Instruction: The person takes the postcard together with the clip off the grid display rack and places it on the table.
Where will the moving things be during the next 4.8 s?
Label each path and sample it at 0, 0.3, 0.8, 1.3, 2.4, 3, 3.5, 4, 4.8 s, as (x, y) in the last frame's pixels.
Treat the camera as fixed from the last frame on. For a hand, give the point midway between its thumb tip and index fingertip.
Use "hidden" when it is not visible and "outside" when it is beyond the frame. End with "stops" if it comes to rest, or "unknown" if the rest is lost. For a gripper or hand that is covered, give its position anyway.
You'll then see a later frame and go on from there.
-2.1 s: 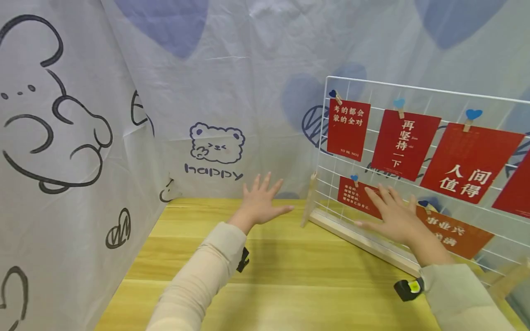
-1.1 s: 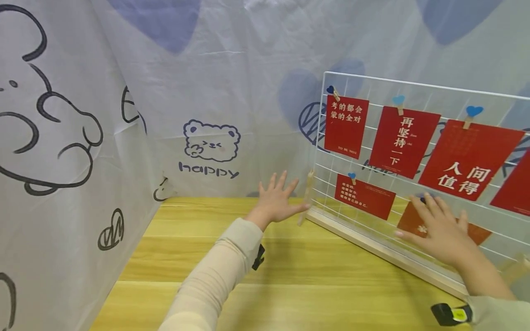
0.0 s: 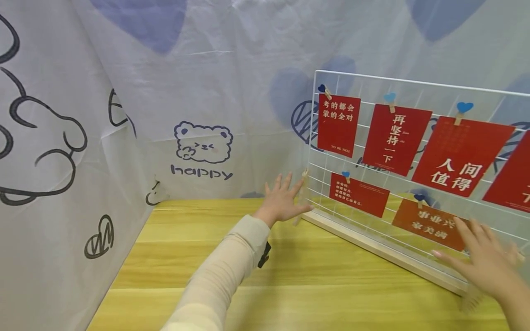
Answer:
right hand: (434, 228) (449, 236) (471, 243) (474, 243) (479, 247) (488, 249) (493, 248) stops

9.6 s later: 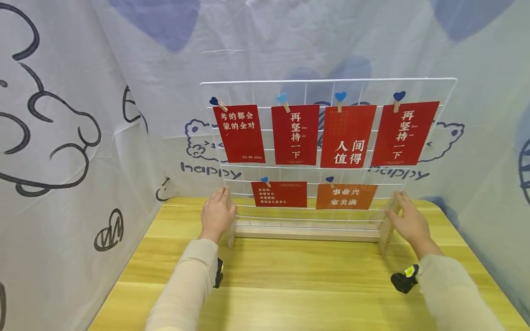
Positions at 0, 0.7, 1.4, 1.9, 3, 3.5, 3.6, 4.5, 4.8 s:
left hand: (231, 192) (230, 192) (229, 192) (226, 182) (223, 146) (216, 125) (215, 121) (215, 103) (216, 101)

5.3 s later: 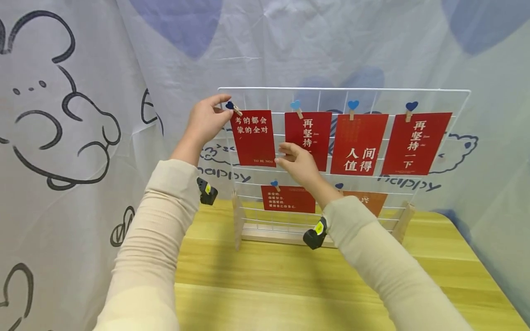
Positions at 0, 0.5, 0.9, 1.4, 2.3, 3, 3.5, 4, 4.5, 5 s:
red postcard reading 考的都会 蒙的全对: (253, 138) (253, 138) (251, 139) (251, 140) (250, 141) (254, 150) (265, 162) (273, 175) (282, 187) (293, 197)
wooden clip with dark blue heart: (234, 109) (233, 107) (233, 107) (233, 108) (233, 108) (230, 107) (233, 120) (238, 141) (242, 155) (242, 173)
left hand: (232, 106) (233, 106) (231, 104) (231, 104) (231, 103) (227, 103) (228, 118) (233, 138) (236, 153) (237, 168)
right hand: (275, 152) (272, 153) (270, 153) (268, 154) (267, 156) (272, 164) (280, 176) (288, 189) (296, 199) (306, 209)

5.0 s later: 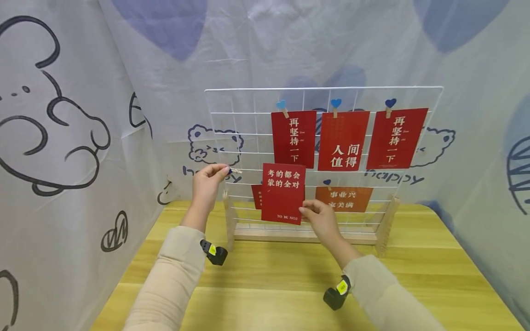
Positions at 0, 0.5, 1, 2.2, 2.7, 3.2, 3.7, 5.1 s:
red postcard reading 考的都会 蒙的全对: (282, 193) (294, 208) (305, 221) (343, 245) (360, 253) (374, 264) (379, 272) (384, 282)
wooden clip with dark blue heart: (234, 172) (234, 189) (231, 206) (223, 235) (218, 245) (217, 255) (214, 261) (219, 269)
left hand: (229, 167) (230, 185) (229, 200) (220, 228) (217, 237) (215, 246) (214, 253) (219, 258)
right hand: (296, 204) (306, 217) (318, 231) (353, 253) (366, 261) (382, 274) (388, 281) (395, 289)

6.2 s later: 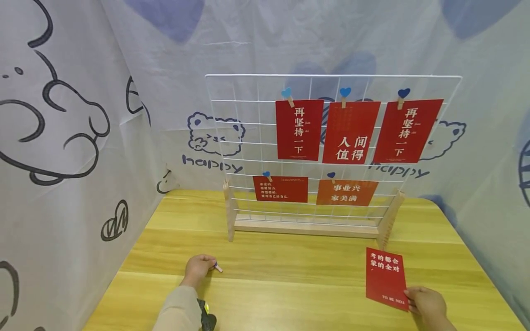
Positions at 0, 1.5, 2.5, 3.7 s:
left hand: (216, 256) (213, 256) (223, 226) (242, 185)
right hand: (398, 286) (400, 282) (367, 244) (339, 197)

